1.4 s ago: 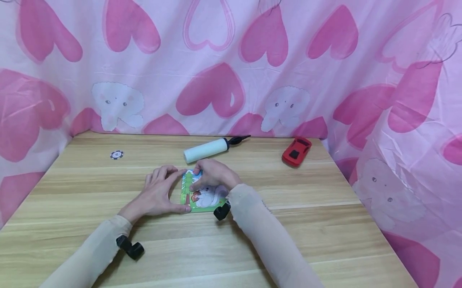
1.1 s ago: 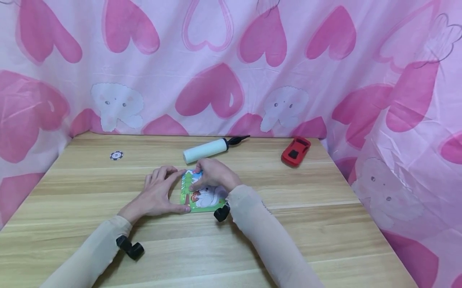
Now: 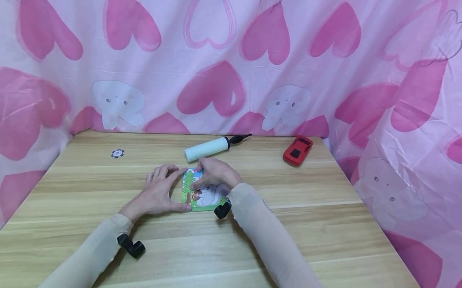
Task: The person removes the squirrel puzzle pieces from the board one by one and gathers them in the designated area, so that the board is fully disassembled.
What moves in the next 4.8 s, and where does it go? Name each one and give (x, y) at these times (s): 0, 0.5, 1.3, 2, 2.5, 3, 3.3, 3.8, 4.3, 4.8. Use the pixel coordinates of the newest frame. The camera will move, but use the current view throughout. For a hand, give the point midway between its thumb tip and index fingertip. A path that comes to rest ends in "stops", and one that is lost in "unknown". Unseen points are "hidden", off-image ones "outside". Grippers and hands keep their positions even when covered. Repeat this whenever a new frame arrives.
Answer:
puzzle piece with treetop and blue sky: (192, 175) (192, 175) (193, 175) (194, 174) (194, 174) (203, 170) (214, 164) (238, 159) (262, 156) (276, 165)
right hand: (194, 181) (194, 181) (194, 181) (194, 179) (195, 177) (203, 172) (215, 167) (239, 160) (265, 156) (280, 166)

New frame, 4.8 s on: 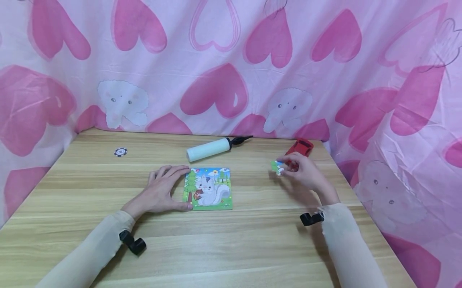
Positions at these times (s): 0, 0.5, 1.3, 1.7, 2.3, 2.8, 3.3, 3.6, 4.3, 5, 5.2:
puzzle piece with treetop and blue sky: (277, 166) (277, 174) stops
right hand: (281, 167) (282, 177) (282, 178) (282, 178) (273, 157) (251, 144) (221, 153) (208, 166) (200, 185) (195, 191) (195, 191)

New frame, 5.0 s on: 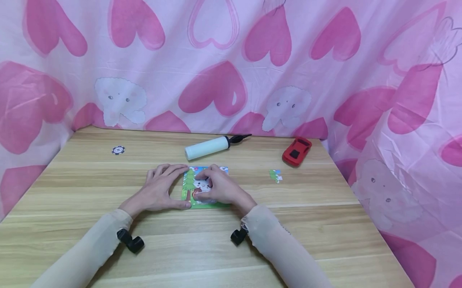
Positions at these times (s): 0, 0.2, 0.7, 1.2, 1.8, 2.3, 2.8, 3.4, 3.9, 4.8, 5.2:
puzzle piece with foliage and squirrel face: (193, 185) (193, 185) (194, 185) (194, 184) (194, 184) (193, 186) (192, 187) (192, 186) (193, 184) (239, 156) (266, 155)
right hand: (194, 189) (194, 189) (193, 188) (192, 188) (192, 187) (191, 190) (190, 191) (188, 190) (191, 188) (238, 157) (267, 157)

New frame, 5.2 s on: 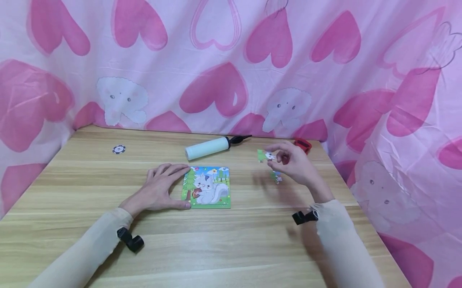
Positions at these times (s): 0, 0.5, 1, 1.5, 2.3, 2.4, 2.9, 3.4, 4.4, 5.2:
puzzle piece with foliage and squirrel face: (266, 155) (282, 162) (284, 183) (282, 194) stops
right hand: (267, 158) (283, 164) (286, 185) (282, 196) (282, 198) (282, 197) (282, 196) (282, 184) (222, 163) (199, 184)

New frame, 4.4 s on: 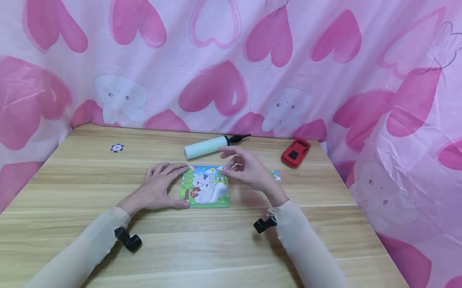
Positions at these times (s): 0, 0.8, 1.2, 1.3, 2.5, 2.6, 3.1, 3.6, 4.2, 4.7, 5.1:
puzzle piece with tree trunk and grass: (190, 196) (190, 196) (190, 196) (190, 196) (191, 196) (191, 196) (193, 194) (193, 193) (193, 190) (204, 173) (217, 163)
right hand: (220, 163) (198, 183) (193, 190) (192, 191) (191, 196) (191, 196) (191, 195) (193, 192) (194, 190) (205, 174) (218, 165)

